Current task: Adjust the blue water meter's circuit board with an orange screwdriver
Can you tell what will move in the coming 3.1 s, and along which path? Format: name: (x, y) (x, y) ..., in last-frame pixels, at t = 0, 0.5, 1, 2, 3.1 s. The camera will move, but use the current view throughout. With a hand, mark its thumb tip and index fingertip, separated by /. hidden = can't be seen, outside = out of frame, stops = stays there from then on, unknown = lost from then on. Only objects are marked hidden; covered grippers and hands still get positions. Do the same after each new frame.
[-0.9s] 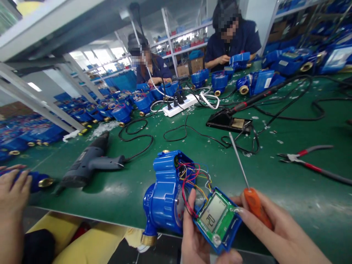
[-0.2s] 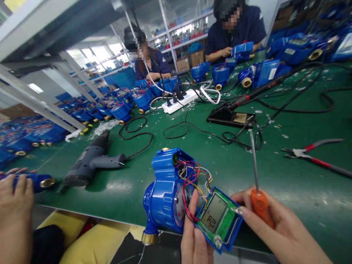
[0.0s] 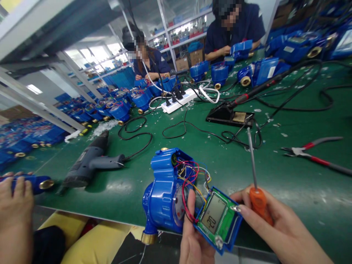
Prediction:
orange-handled screwdriver: (256, 188) (256, 188) (256, 190) (257, 188) (258, 195)
left hand: (187, 218)/(180, 195) (181, 229)/(181, 196) (180, 221)/(187, 198) (184, 225)/(189, 197) (185, 228)/(194, 202)
right hand: (240, 203)/(234, 203) (238, 203)/(232, 204) (239, 204)/(235, 206) (239, 201)/(238, 207) (240, 208)/(237, 211)

